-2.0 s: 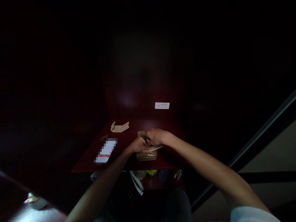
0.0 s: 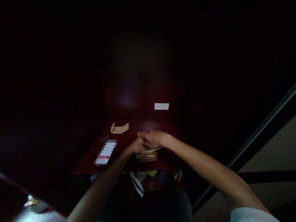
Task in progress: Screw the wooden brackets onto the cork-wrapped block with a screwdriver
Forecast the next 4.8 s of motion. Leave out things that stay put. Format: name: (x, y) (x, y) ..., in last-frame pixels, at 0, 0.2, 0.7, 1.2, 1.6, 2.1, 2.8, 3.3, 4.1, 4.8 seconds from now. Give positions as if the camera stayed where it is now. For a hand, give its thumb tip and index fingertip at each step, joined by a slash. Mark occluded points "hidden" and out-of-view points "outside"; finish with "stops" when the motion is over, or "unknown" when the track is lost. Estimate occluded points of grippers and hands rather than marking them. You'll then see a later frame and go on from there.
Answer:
right hand: (145, 143)/(144, 140) (146, 143)/(145, 140) (146, 143)/(145, 140) (147, 143)/(145, 140) (146, 143)/(146, 140) (149, 143)/(147, 141) (148, 141)/(151, 141) (146, 142)/(146, 140) stops

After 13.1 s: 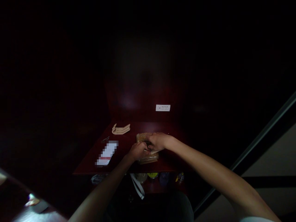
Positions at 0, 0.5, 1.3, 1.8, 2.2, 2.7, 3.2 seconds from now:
right hand: (149, 147)/(148, 141) (150, 147)/(150, 142) (150, 146)/(147, 142) (150, 148)/(149, 146) (149, 145)/(148, 145) (152, 147)/(152, 147) (150, 148)/(147, 145)

